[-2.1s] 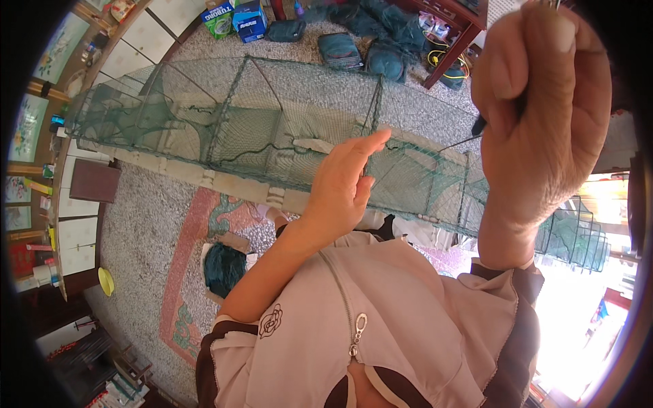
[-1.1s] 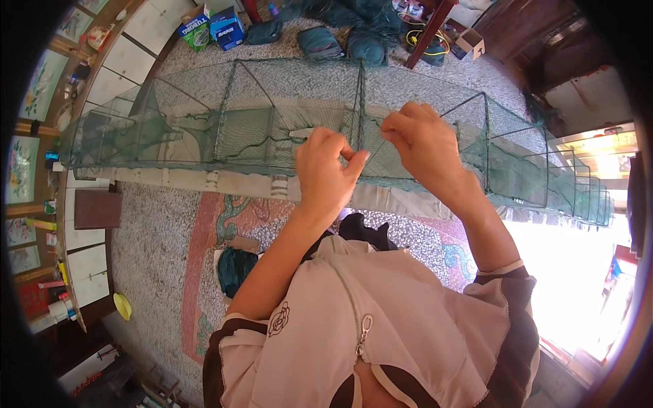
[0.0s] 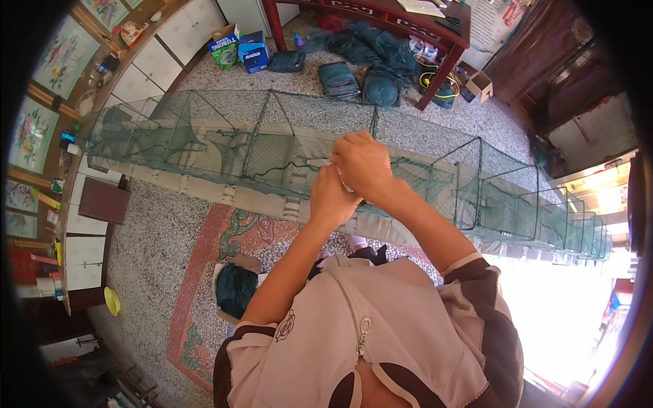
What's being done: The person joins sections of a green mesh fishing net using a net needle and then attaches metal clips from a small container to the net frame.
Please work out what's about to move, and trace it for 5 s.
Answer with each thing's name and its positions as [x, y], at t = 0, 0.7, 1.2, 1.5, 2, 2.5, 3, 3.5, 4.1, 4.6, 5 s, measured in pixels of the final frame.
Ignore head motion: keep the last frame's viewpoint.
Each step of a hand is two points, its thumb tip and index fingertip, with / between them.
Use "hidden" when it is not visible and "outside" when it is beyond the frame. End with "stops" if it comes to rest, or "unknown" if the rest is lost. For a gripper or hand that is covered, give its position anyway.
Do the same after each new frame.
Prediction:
metal net needle with dark green twine: [337, 163] [363, 101] [446, 149] [464, 163] [414, 180] [396, 175] [352, 183] [362, 178] [536, 273] [557, 269] [430, 183]
left hand: [360, 190]/[349, 173] [370, 182]/[348, 166] [365, 181]/[365, 162] [360, 187]/[364, 189] [353, 205]/[359, 208] [359, 200]/[364, 200] [358, 201]/[359, 201] [358, 193]/[358, 180] [370, 189]/[360, 172] [376, 193]/[386, 177] [355, 214]/[362, 210]
right hand: [336, 157]/[342, 156] [359, 120]/[362, 115] [430, 147]/[432, 137] [455, 163]/[452, 165] [405, 176]/[404, 173] [387, 175]/[386, 167] [357, 173]/[359, 170] [336, 176]/[340, 168] [588, 308]/[588, 296] [604, 292]/[598, 305] [417, 184]/[415, 177]

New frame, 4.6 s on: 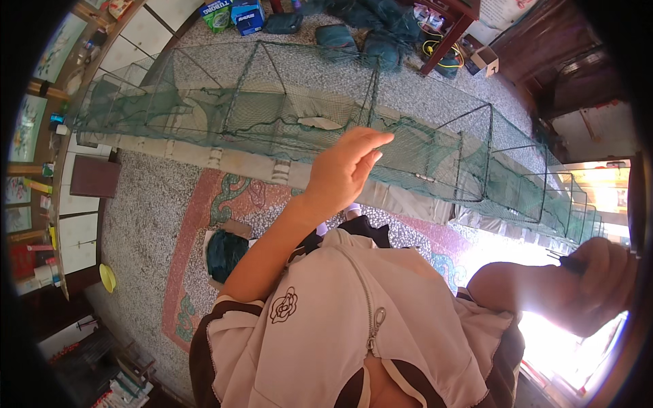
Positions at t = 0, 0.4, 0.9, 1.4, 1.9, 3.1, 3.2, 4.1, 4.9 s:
metal net needle with dark green twine: [575, 265] [441, 147] [408, 147] [379, 141] [328, 130] [574, 263] [574, 265] [406, 155] [363, 147]
left hand: [375, 154]/[388, 137] [351, 177]/[359, 173] [349, 168]/[355, 166] [351, 165]/[357, 168] [348, 168]/[352, 167] [369, 155]/[366, 135] [374, 156]/[372, 136] [344, 175]/[355, 172] [347, 166]/[352, 164]

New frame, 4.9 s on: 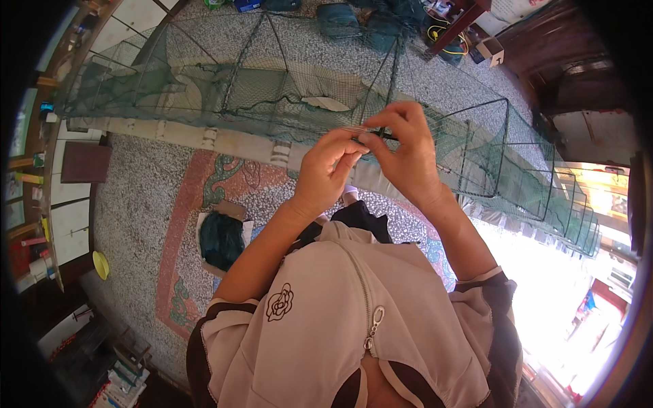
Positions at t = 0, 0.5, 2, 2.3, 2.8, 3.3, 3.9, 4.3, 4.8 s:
metal net needle with dark green twine: [377, 133] [316, 125] hidden [465, 157] [421, 153] [412, 150] [360, 143] [332, 142] [515, 251]
left hand: [358, 151]/[363, 150] [354, 154]/[353, 144] [387, 159]/[398, 145] [357, 167]/[370, 164] [345, 158]/[363, 152] [361, 152]/[365, 153] [359, 156]/[364, 154] [362, 156]/[359, 138] [367, 146]/[359, 123]
right hand: [375, 133]/[378, 127] [314, 132]/[319, 125] [624, 269]/[601, 289] [450, 153]/[450, 155] [417, 150]/[416, 148] [401, 148]/[403, 142] [366, 135]/[369, 133] [303, 134]/[313, 128] [609, 277]/[598, 268]

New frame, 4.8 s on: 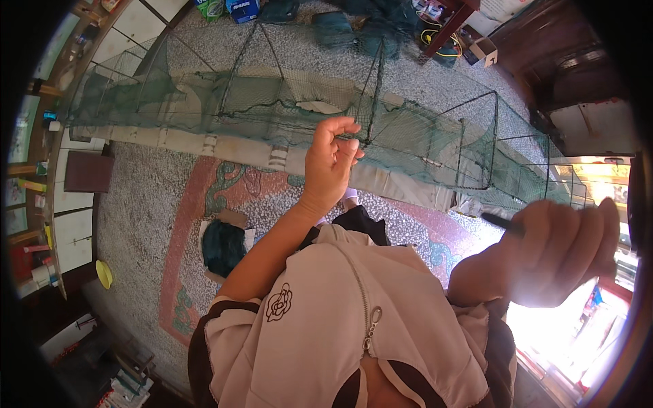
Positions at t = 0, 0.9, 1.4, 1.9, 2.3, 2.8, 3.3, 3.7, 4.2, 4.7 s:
metal net needle with dark green twine: [506, 224] [491, 92] [398, 124] [359, 147] [346, 137] [310, 166] [352, 16] [369, 119] [371, 106] [361, 128]
left hand: [360, 142]/[351, 121] [375, 168]/[378, 165] [360, 170]/[366, 166] [367, 174]/[369, 170] [365, 178]/[368, 173] [372, 173]/[374, 163] [359, 153]/[369, 148] [325, 159]/[339, 160] [339, 162]/[351, 166] [332, 162]/[346, 166]
right hand: [611, 242]/[597, 231] [483, 97]/[481, 84] [400, 127]/[400, 120] [367, 149]/[362, 143] [352, 161]/[346, 150] [284, 182]/[289, 171] [388, 31]/[377, 21] [374, 111]/[373, 108] [370, 110]/[368, 112] [366, 130]/[363, 128]

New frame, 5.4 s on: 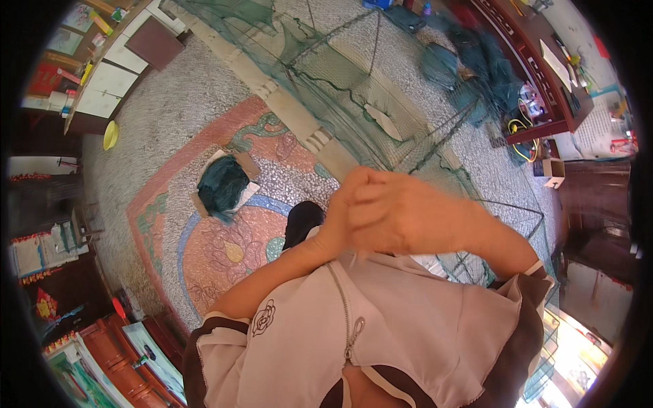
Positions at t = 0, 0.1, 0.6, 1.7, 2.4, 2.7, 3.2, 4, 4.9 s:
metal net needle with dark green twine: [356, 253] hidden hidden [408, 153] [375, 179] [338, 199] [415, 87] [550, 65] [405, 139]
left hand: [385, 204]/[385, 184] [391, 204]/[386, 180] [394, 197]/[396, 192] [354, 167]/[361, 181] [346, 175]/[348, 182] [368, 181]/[371, 160] [370, 161]/[366, 154] [346, 117]/[354, 130] [348, 148]/[349, 161]
right hand: [370, 252]/[359, 242] [373, 279]/[359, 268] [545, 176]/[534, 181] [420, 151]/[418, 150] [377, 184]/[376, 176] [341, 202]/[345, 192] outside/[422, 14] unknown

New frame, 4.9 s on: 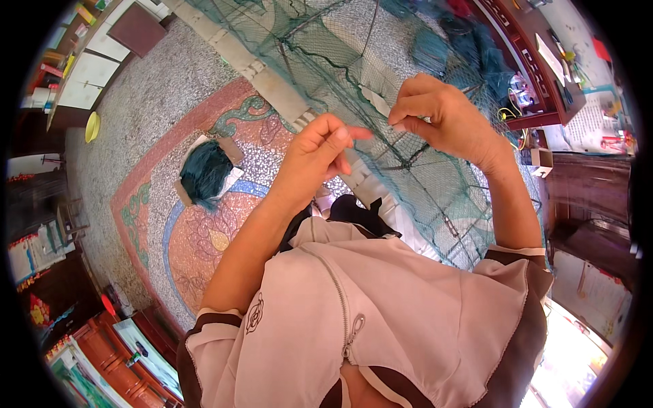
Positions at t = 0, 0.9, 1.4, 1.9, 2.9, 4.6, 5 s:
metal net needle with dark green twine: [406, 121] [336, 161] [553, 88] [402, 108] [355, 128] hidden hidden
left hand: [345, 128]/[345, 143] [378, 149]/[372, 142] [357, 128]/[363, 130] [333, 114]/[340, 124] [320, 125]/[324, 132] [287, 204]/[291, 193] [269, 265]/[272, 263]
right hand: [406, 126]/[401, 121] [326, 184]/[330, 165] unknown

